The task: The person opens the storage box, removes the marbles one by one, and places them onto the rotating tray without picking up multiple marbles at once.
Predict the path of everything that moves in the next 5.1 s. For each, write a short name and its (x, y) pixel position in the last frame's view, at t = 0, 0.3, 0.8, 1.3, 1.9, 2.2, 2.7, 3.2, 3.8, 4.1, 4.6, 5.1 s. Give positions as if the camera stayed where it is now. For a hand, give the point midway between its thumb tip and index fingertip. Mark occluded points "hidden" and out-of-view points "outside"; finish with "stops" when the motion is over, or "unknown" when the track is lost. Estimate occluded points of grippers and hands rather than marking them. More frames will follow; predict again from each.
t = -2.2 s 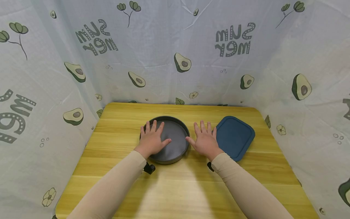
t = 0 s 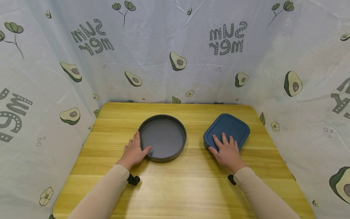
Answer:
blue storage box: (226, 137) (226, 136) (218, 135) (216, 136) (210, 135) (207, 135) stops
blue box lid: (227, 134) (226, 133) (219, 132) (216, 133) (210, 132) (206, 132) (204, 131) (207, 132) stops
right hand: (219, 142) (217, 144) (213, 148) (204, 142) unknown

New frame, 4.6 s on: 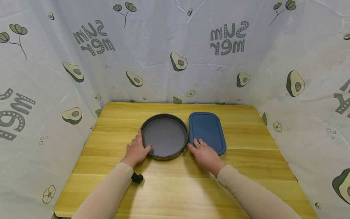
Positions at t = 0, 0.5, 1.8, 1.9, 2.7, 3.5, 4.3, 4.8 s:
blue box lid: (207, 133) (207, 133) (225, 122) (227, 126) (226, 122) (229, 123) (234, 125) (235, 127)
right hand: (199, 149) (200, 149) (235, 122) (239, 123) (239, 133) (246, 134) (253, 138) (255, 142)

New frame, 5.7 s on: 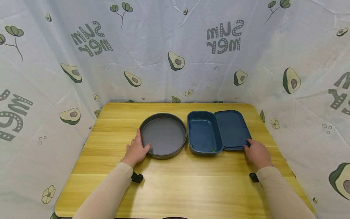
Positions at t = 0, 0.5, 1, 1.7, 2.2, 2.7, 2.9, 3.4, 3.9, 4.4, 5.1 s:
right hand: (255, 145) (255, 147) (254, 149) (254, 148) (252, 144) (249, 143) (248, 144) (246, 146) (243, 143) unknown

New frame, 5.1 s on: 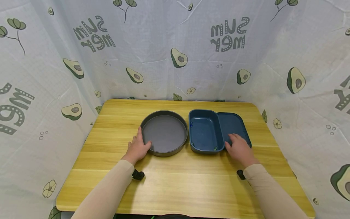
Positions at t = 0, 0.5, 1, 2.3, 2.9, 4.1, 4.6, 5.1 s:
right hand: (235, 140) (234, 141) (233, 140) (229, 138) (227, 138) (225, 139) stops

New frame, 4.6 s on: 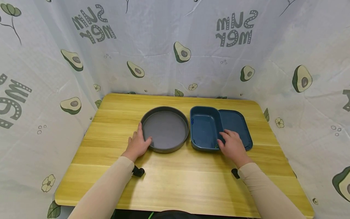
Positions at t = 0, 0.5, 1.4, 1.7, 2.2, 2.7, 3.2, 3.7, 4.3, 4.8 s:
small glass marble: (194, 141) (194, 141) (194, 141) (194, 141) (194, 138) (194, 137) (189, 126) (171, 129) (158, 139) (158, 139)
right hand: (227, 138) (225, 136) (209, 136) (204, 136) (202, 141) (201, 139) (195, 129) (178, 131) (181, 128) (200, 132)

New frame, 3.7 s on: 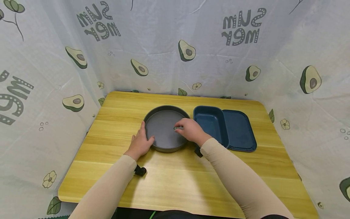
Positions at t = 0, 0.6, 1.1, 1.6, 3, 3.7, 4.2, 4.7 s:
small glass marble: (175, 128) (162, 139) (162, 139) hidden hidden hidden hidden hidden
small glass marble: hidden hidden hidden hidden hidden (204, 132) (197, 128) (186, 125)
right hand: (181, 131) (185, 128) (204, 132) (212, 144) (218, 145) (211, 134) (204, 130) (192, 127)

